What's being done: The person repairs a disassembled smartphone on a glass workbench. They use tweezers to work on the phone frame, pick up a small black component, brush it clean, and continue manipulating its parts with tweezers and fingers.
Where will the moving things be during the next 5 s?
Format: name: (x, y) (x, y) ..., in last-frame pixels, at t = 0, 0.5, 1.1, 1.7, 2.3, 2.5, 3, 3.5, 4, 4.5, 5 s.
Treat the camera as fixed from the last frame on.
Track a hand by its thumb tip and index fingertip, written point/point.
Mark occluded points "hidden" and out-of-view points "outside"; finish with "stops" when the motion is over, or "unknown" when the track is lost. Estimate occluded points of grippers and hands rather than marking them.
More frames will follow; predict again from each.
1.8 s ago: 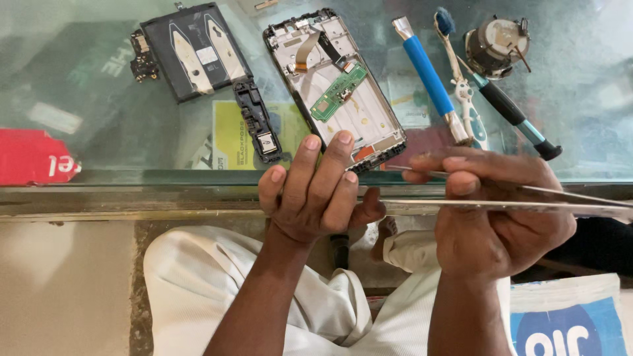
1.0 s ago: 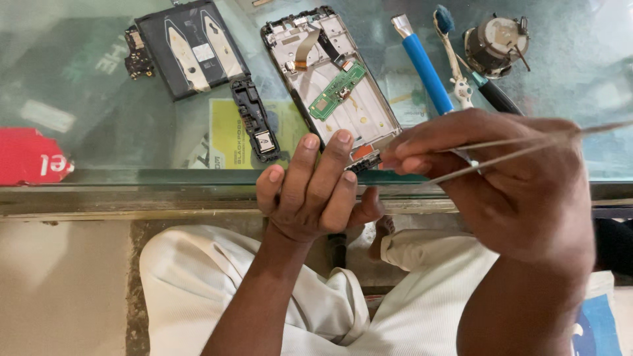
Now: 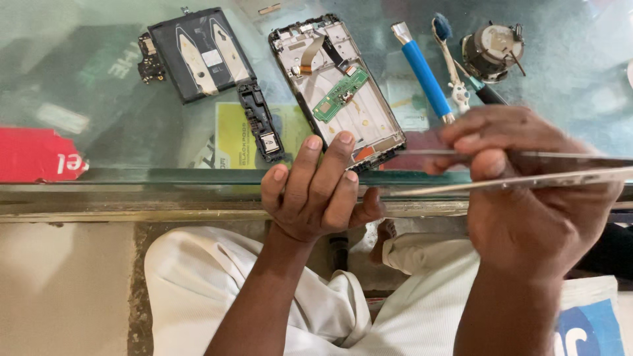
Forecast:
metal tweezers: (529, 176) (503, 241) (461, 248) (466, 242) (466, 243) (452, 248) (443, 232) (450, 226) (445, 228) stops
left hand: (370, 188)/(351, 173) (363, 188)/(345, 173) (371, 204)/(345, 176) (374, 201)/(345, 177) (371, 197)/(348, 179) (368, 196)/(348, 179) (372, 198)/(347, 178) (364, 194)/(342, 178) (370, 197)/(345, 178) stops
right hand: (504, 144)/(485, 145) (468, 250)/(459, 223) (401, 199)/(412, 193) (412, 186)/(418, 190) (413, 190)/(418, 197) (411, 192)/(414, 200) (419, 199)/(412, 201) (422, 197)/(412, 203) (415, 194)/(403, 198) (410, 201)/(406, 206) (410, 199)/(402, 208)

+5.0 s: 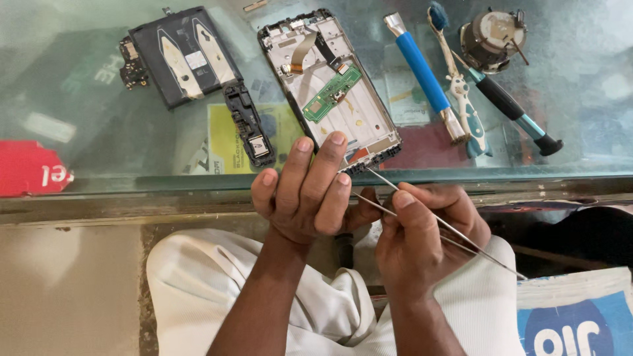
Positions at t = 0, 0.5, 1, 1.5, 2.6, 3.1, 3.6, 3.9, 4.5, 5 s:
metal tweezers: (443, 227) (446, 229) (463, 268) (400, 278) (424, 288) (600, 129) (563, 90) stops
small black speaker module: (249, 125) (249, 125) (249, 125) (249, 125) (249, 125) (245, 135) (246, 158) (372, 140) (365, 125) (359, 127)
left hand: (369, 196)/(342, 177) (358, 192)/(341, 176) (357, 185)/(339, 177) (327, 240)/(286, 248) (285, 199)/(242, 170) (267, 190)/(241, 174) (246, 194)/(229, 192) (337, 174)/(326, 157) (360, 139)/(350, 80) (354, 141)/(348, 71)
right hand: (411, 195)/(403, 205) (411, 204)/(405, 206) (432, 262)/(427, 259) (386, 274)/(383, 273) (421, 285)/(424, 267) (567, 138)/(596, 132) (596, 149)/(617, 121) (431, 145)/(469, 85) (384, 137)/(407, 107) (380, 154)/(401, 147)

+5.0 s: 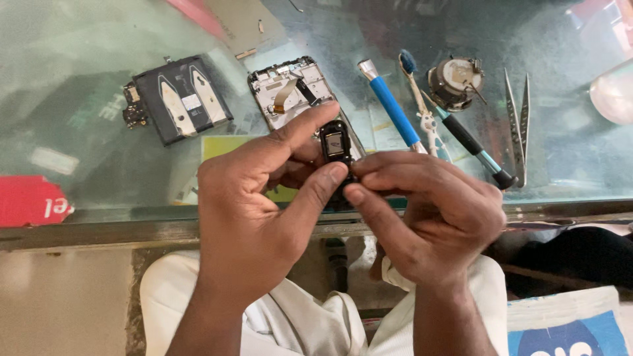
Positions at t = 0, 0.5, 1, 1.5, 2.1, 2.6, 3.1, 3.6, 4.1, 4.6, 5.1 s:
small black speaker module: (339, 158) (335, 152) (331, 149) (337, 151) (339, 152) (336, 152) (334, 154) (332, 161) (332, 164) (335, 149) (311, 150)
white toothbrush with blue bristles: (427, 120) (427, 120) (419, 116) (491, 131) (428, 223) (437, 211) (422, 234) (424, 211) (408, 222) (428, 226) (405, 233)
left hand: (337, 170)/(330, 109) (336, 163)/(333, 102) (332, 156)/(330, 100) (339, 174)/(333, 101) (346, 199)/(336, 99) (335, 194)/(338, 97) (334, 194)/(340, 101) (320, 202)/(335, 118) (323, 204)/(342, 119) (347, 195)/(328, 91) (332, 163)/(287, 108)
right hand: (362, 181)/(381, 175) (394, 134)/(414, 103) (423, 126)/(435, 97) (480, 140)/(483, 116) (422, 224)/(426, 198) (437, 218)/(449, 187) (425, 230)/(429, 198) (424, 224)/(421, 199) (418, 221)/(414, 195) (431, 231)/(434, 192) (413, 241)/(427, 209)

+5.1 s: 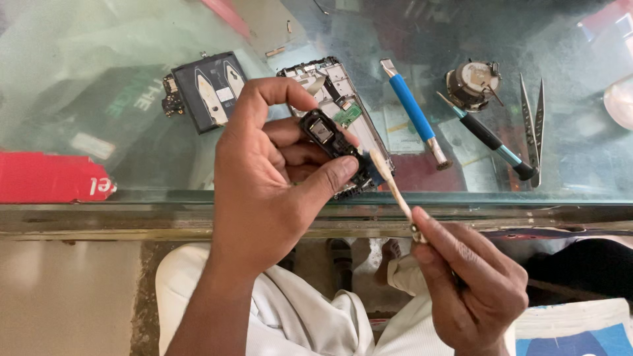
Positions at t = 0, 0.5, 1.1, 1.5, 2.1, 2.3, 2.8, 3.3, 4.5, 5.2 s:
small black speaker module: (333, 144) (331, 142) (340, 143) (344, 145) (336, 138) (332, 137) (350, 158) (353, 149) (351, 154) (346, 156)
white toothbrush with blue bristles: (418, 229) (403, 235) (402, 214) (446, 221) (411, 214) (389, 223) (403, 213) (419, 203) (388, 231) (382, 213)
left hand: (351, 158)/(311, 104) (349, 154)/(304, 103) (340, 158)/(344, 93) (339, 155)/(350, 90) (327, 143)/(347, 70) (329, 137)/(341, 87) (312, 169)/(343, 156) (347, 167)/(331, 97) (350, 169)/(349, 107) (341, 168)/(346, 108)
right hand: (425, 240)/(440, 208) (410, 245)/(419, 221) (411, 223)/(421, 191) (433, 220)/(445, 188) (413, 226)/(423, 186) (400, 235)/(393, 192) (401, 225)/(409, 188) (418, 215)/(426, 175) (389, 238)/(399, 204) (382, 229)/(393, 195)

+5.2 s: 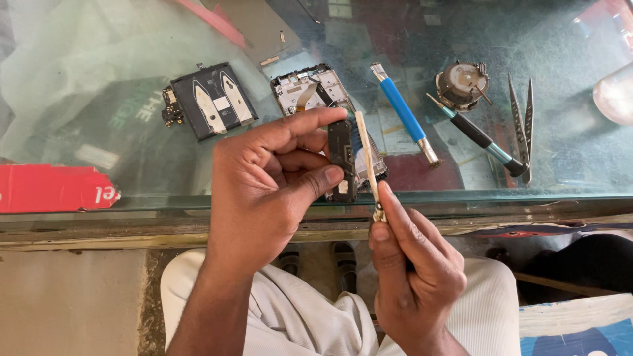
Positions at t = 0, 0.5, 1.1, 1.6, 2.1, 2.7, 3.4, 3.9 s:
small black speaker module: (342, 159) (344, 164) (342, 159) (334, 149) (337, 152) (336, 153) (325, 154) (320, 159)
white toothbrush with blue bristles: (380, 214) (379, 215) (378, 239) (377, 264) (376, 233) (374, 232) (367, 249) (359, 230)
left hand: (338, 171)/(340, 113) (342, 177)/(346, 121) (340, 171)/(338, 112) (331, 157)/(323, 101) (339, 162)/(329, 104) (337, 163)/(328, 106) (328, 164)/(315, 106) (322, 167)/(313, 109)
right hand: (380, 230)/(390, 195) (377, 225)/(386, 189) (376, 244)/(388, 211) (376, 266)/(389, 232) (377, 239)/(388, 205) (375, 238)/(386, 203) (365, 253)/(377, 218) (360, 240)/(371, 203)

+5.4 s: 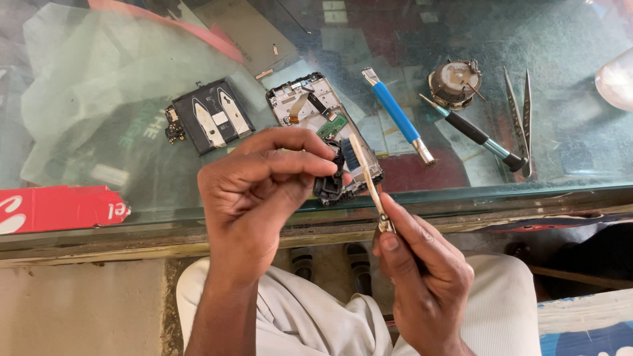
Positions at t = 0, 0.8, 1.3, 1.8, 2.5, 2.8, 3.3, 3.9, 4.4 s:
small black speaker module: (331, 172) (323, 154) (336, 158) (333, 156) (340, 158) (341, 159) (338, 154) (341, 157) (343, 145)
white toothbrush with blue bristles: (385, 222) (406, 220) (397, 217) (392, 214) (408, 202) (407, 201) (404, 201) (395, 222) (381, 223)
left hand: (315, 180)/(322, 162) (335, 172)/(321, 100) (338, 177)/(327, 110) (338, 175)/(329, 108) (338, 181)/(336, 113) (332, 179)/(339, 115) (325, 170)/(334, 120) (325, 165)/(346, 128) (324, 146)/(346, 122)
right hand: (389, 237)/(391, 200) (402, 232)/(411, 197) (407, 217)/(411, 192) (412, 216)/(416, 194) (414, 201)/(418, 180) (421, 204)/(414, 181) (412, 208)/(404, 186) (404, 227)/(400, 211) (386, 236)/(386, 205)

